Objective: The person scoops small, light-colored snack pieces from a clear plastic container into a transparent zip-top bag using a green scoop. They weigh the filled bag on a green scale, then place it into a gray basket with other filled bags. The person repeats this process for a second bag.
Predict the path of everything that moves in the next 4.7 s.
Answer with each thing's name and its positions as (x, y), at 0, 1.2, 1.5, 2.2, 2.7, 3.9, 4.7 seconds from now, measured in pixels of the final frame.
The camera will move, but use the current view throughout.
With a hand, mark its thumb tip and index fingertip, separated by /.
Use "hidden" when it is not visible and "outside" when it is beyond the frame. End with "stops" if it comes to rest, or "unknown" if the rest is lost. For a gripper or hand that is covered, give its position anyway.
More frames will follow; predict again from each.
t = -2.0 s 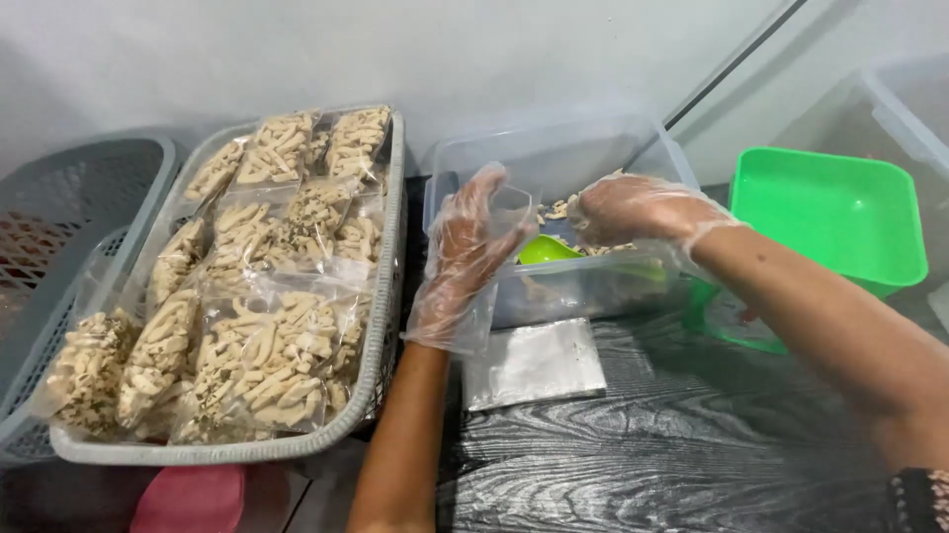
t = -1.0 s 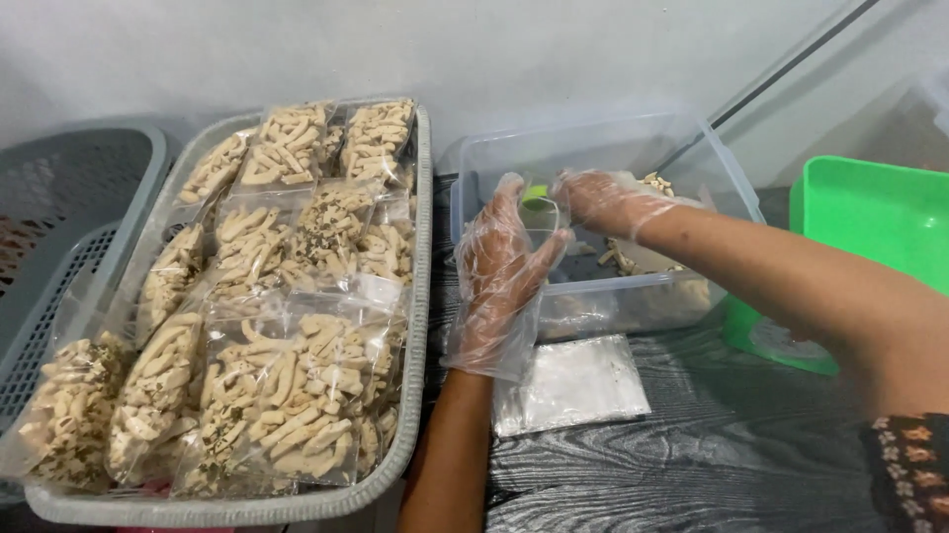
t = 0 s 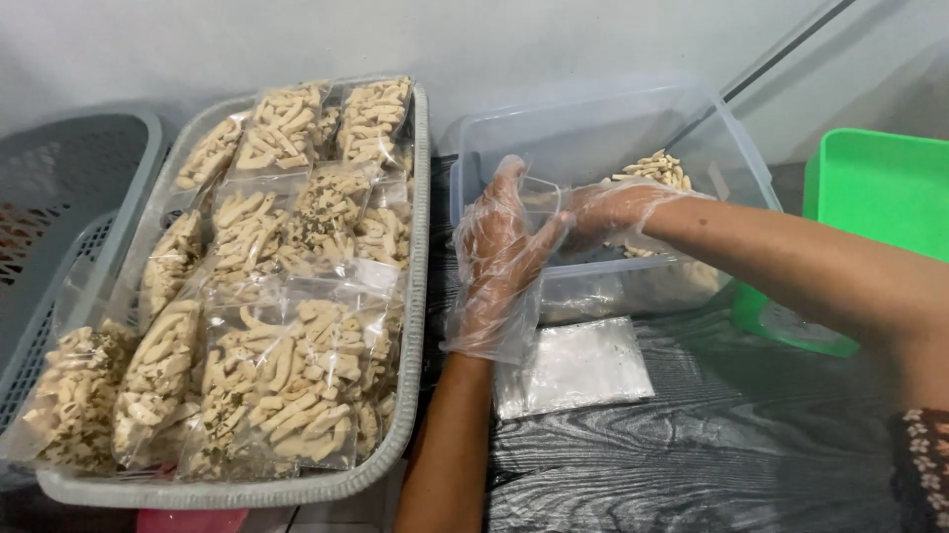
green plastic scoop: hidden (678, 227) (670, 221) (581, 145) (600, 134) (593, 184) (622, 188)
left hand: (573, 212)/(523, 162) (571, 225)/(530, 168) (569, 228)/(533, 172) (575, 227)/(537, 186) (572, 222)/(523, 169) (561, 220)/(524, 176) (560, 221)/(525, 177)
right hand: (572, 230)/(572, 229) (685, 219)/(673, 220) (678, 204)/(673, 209) (562, 170)/(657, 156) (580, 145)/(680, 139) (617, 178)/(612, 179) (642, 170)/(639, 184)

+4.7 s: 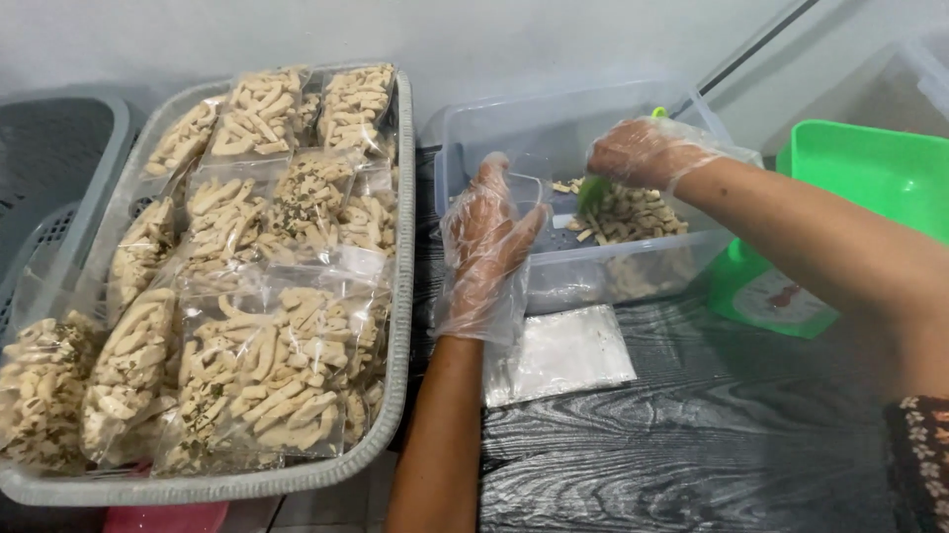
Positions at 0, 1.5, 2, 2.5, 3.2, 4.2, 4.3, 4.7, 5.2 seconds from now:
green plastic scoop: (602, 181) (633, 131) (585, 112) (567, 126) (607, 223) (652, 189) (651, 156) (567, 142) (584, 129)
left hand: (544, 211)/(509, 168) (556, 215)/(509, 163) (565, 216)/(513, 167) (558, 214)/(498, 158) stops
right hand: (621, 164)/(618, 177) (675, 115)/(656, 116) (561, 110)/(604, 123) (563, 122)/(604, 125) (610, 212)/(611, 231) (687, 166)/(660, 176) (698, 129)/(660, 142) (600, 129)/(625, 132) (568, 140)/(621, 116)

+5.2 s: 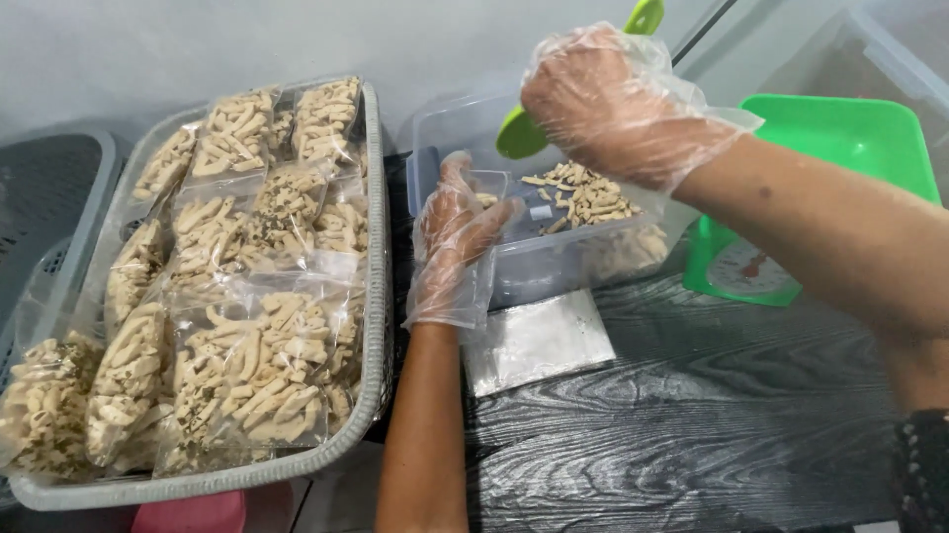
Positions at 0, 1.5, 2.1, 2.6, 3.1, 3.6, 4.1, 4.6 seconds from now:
green plastic scoop: (537, 118) (623, 178) (550, 106) (548, 97) (618, 224) (605, 231) stops
transparent zip-top bag: (483, 209) (486, 211) (489, 211) (482, 206) (484, 197) (483, 194) (491, 180) (493, 184)
left hand: (519, 203)/(465, 154) (518, 207)/(465, 156) (521, 206)/(472, 157) (520, 194)/(467, 159) (522, 202)/(471, 160) (519, 202)/(475, 162) (543, 208)/(475, 136) (534, 211)/(494, 156)
right hand: (521, 130)/(571, 103) (640, 143)/(623, 169) (585, 73)/(585, 87) (516, 100)/(532, 107) (604, 173)/(606, 170) (495, 189)/(501, 175) (519, 136)/(512, 135) (528, 163)/(518, 150)

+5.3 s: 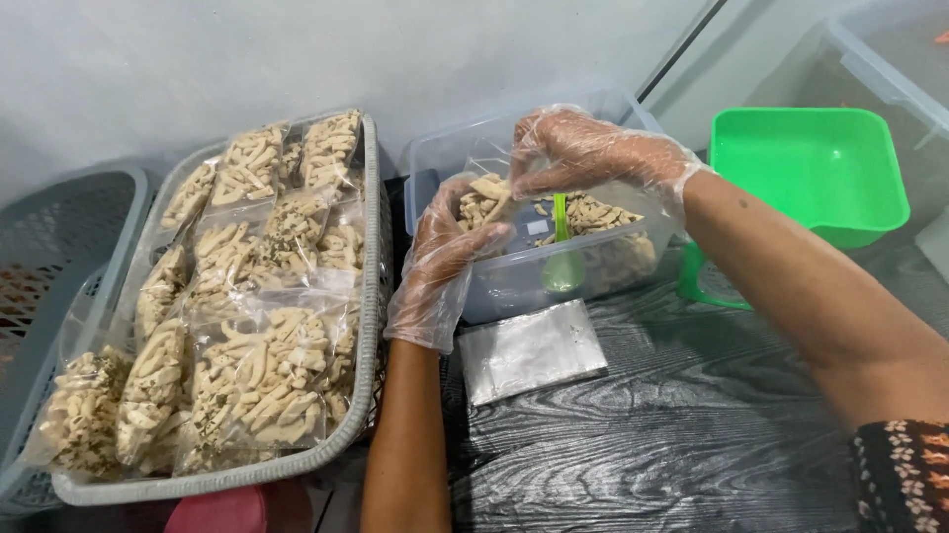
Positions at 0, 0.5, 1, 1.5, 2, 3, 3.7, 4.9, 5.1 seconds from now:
transparent zip-top bag: (485, 206) (483, 211) (488, 209) (486, 215) (486, 208) (496, 216) (502, 221) (476, 218) (476, 219)
left hand: (527, 232)/(492, 181) (540, 231)/(507, 183) (530, 228)/(499, 191) (529, 239)/(500, 200) (505, 225)/(487, 186) (534, 245)/(509, 201) (524, 247)/(508, 210) (517, 224)/(498, 198) (522, 222)/(496, 180)
right hand: (518, 196)/(517, 189) (511, 204)/(483, 194) (528, 169)/(492, 184) (507, 210)/(505, 207) (574, 113)/(567, 118) (529, 198)/(530, 201) (535, 212)/(540, 208) (479, 209)/(485, 202) (490, 208)/(481, 202)

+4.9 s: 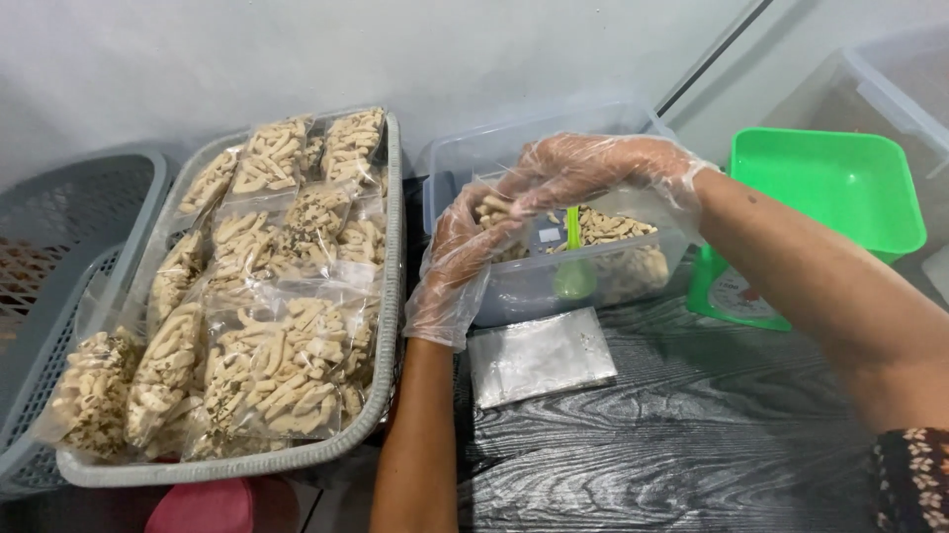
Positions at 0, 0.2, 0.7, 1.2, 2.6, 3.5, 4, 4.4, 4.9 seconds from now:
transparent zip-top bag: (500, 219) (501, 219) (508, 206) (509, 201) (821, 103) (849, 200) (834, 201) (855, 170) (665, 374)
left hand: (542, 226)/(522, 200) (549, 224)/(523, 183) (546, 242)/(516, 177) (533, 238)/(509, 178) (621, 207)/(608, 186) (763, 257)/(796, 197) (752, 250)/(765, 203) (674, 281)/(667, 243) (543, 341)/(575, 329)
right hand: (505, 210)/(507, 204) (514, 210)/(504, 204) (524, 177)/(517, 174) (544, 174)/(531, 183) outside/(929, 52) (889, 250)/(927, 227) (867, 236)/(883, 220) (942, 128)/(946, 137) (697, 315)/(694, 311)

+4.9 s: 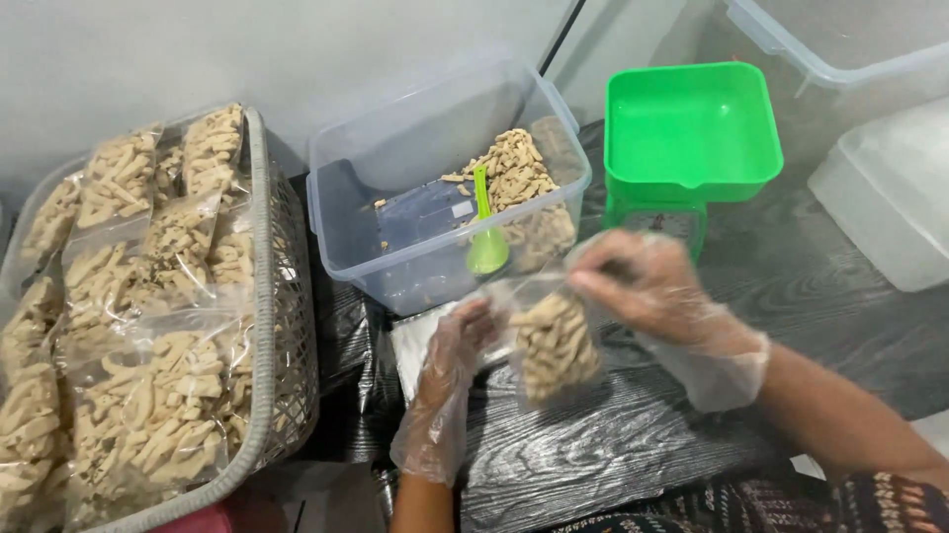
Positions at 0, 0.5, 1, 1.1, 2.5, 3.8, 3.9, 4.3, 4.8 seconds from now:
transparent zip-top bag: (552, 339) (517, 372) (520, 379) (519, 379) (527, 377) (525, 371) (529, 371) (533, 374) (525, 358)
left hand: (446, 322)/(484, 302) (499, 333)/(499, 316) (513, 336)/(514, 328) (507, 329)/(508, 317) (502, 318)/(515, 340) (498, 317)/(516, 330) (494, 322)/(515, 334) (491, 328)/(503, 349) (538, 356)/(508, 300)
right hand: (574, 274)/(572, 271) (519, 315)/(521, 317) (524, 323)/(528, 332) (521, 324)/(525, 335) (527, 322)/(533, 331) (527, 313)/(539, 325) (527, 310)/(537, 323) (529, 310)/(539, 321) (528, 298)/(536, 311)

